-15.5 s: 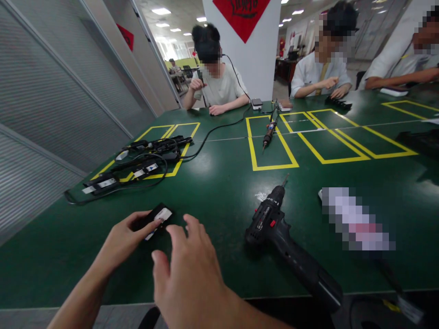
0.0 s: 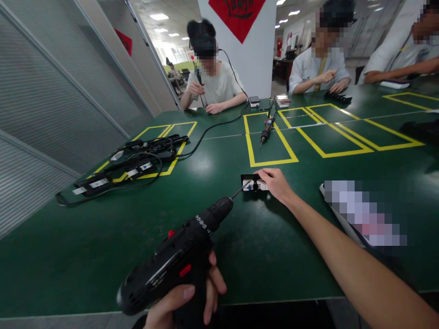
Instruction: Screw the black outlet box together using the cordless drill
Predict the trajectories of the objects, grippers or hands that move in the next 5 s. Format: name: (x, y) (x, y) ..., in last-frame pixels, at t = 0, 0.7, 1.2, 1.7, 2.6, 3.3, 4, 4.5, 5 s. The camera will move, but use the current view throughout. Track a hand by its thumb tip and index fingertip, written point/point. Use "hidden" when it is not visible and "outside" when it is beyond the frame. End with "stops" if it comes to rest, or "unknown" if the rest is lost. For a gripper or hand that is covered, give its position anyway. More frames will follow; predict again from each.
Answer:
black cordless drill: (177, 261) (186, 252) stops
left hand: (195, 287)/(214, 258) (200, 280)/(217, 259) stops

